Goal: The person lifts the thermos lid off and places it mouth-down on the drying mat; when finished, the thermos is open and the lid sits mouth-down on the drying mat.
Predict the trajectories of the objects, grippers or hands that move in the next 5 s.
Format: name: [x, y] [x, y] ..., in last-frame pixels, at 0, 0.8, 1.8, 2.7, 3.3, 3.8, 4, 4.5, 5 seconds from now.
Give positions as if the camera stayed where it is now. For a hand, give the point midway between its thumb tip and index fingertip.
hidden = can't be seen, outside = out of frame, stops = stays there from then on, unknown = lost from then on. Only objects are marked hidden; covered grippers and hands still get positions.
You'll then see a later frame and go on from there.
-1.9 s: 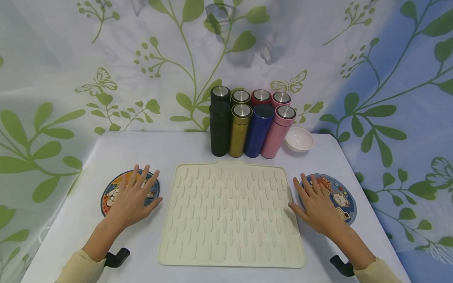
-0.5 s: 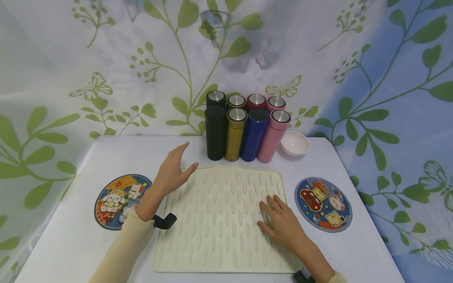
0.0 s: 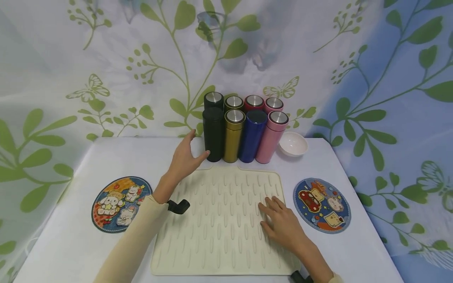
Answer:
black thermos body with strainer: [214, 139] [214, 140] [206, 143] [188, 163] [174, 189] [177, 201] [177, 201] [178, 198] [180, 204]
all-black thermos lid: [213, 116] [214, 116] [199, 125] [204, 152] [212, 185] [219, 199] [222, 200] [221, 202] [222, 211]
left hand: [205, 141] [215, 131] [206, 134] [198, 159] [197, 186] [203, 198] [204, 199] [205, 199] [208, 206]
right hand: [264, 214] [264, 215] [265, 215] [264, 214] [249, 193] [221, 195] [216, 195] [213, 200] [217, 210]

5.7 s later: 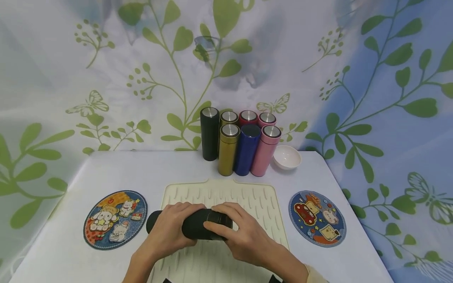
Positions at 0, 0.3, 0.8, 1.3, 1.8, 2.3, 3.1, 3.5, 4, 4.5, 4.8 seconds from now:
black thermos body with strainer: [180, 222] [179, 221] [178, 222] [174, 222] [165, 222] [154, 217] [112, 206] [105, 186] [92, 160] [91, 146] [94, 141]
all-black thermos lid: [222, 225] [224, 221] [222, 222] [219, 220] [212, 217] [202, 208] [189, 201] [180, 198] stops
left hand: [205, 225] [206, 222] [204, 221] [202, 221] [194, 217] [176, 214] [125, 198] [114, 179] [97, 154] [93, 139] [94, 135]
right hand: [212, 231] [218, 215] [216, 225] [215, 215] [207, 224] [200, 215] [188, 202] [180, 199] [184, 198] [223, 209] [247, 228]

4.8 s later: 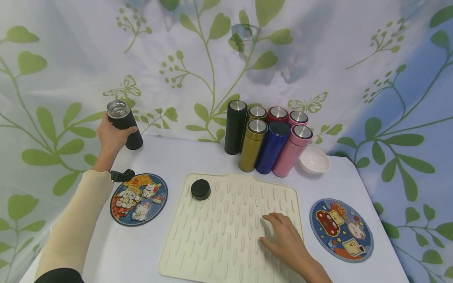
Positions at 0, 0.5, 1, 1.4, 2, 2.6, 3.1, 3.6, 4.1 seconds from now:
black thermos body with strainer: [125, 126] [130, 125] [131, 124] [134, 125] stops
left hand: [125, 119] [127, 118] [131, 117] [133, 118] [135, 137] [190, 138] [221, 135] [232, 132] [237, 129]
right hand: [265, 228] [272, 238] stops

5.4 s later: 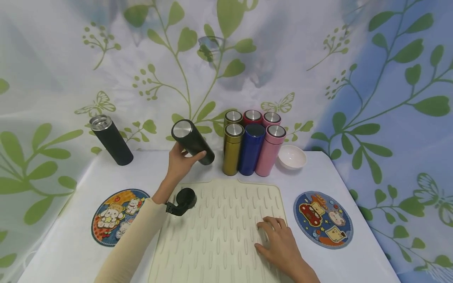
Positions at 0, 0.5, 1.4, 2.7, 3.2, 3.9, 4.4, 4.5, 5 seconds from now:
black thermos body: [197, 146] [178, 157] [172, 215] [172, 234] [177, 225] [178, 225] [176, 228] stops
black thermos lid with steel top: [183, 130] [164, 145] [208, 213] [219, 236] [222, 227] [220, 229] [217, 230] stops
left hand: [200, 145] [185, 156] [186, 214] [196, 233] [200, 227] [200, 225] [197, 228] [197, 228] [199, 232]
right hand: [259, 236] [259, 237] [244, 225] [216, 233] [219, 227] [214, 232] [210, 238] [210, 239] [212, 245]

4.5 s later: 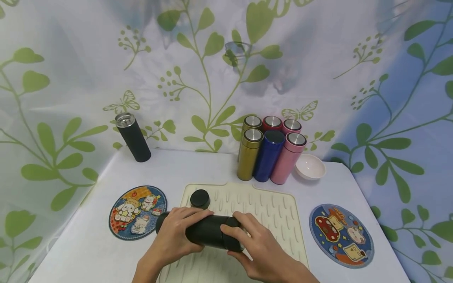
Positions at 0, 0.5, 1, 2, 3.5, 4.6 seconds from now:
black thermos lid with steel top: [234, 234] [232, 235] [233, 230] [239, 224] [234, 227] [232, 227]
right hand: [225, 242] [228, 249] [226, 238] [230, 222] [229, 228] [231, 230]

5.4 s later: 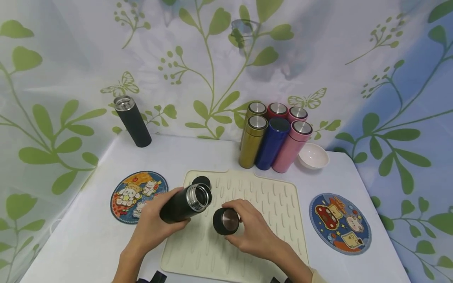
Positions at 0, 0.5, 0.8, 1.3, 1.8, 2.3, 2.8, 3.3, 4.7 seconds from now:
black thermos body: [183, 203] [176, 200] [175, 201] [173, 198] [142, 173] [125, 157] [117, 138] [122, 136] [122, 133]
black thermos lid with steel top: [226, 221] [204, 228] [196, 226] stops
left hand: [189, 206] [182, 201] [180, 202] [178, 199] [149, 174] [132, 154] [122, 135] [126, 131] [123, 143]
right hand: [226, 222] [202, 230] [194, 227] [202, 225] [243, 225] [270, 227] [276, 237] stops

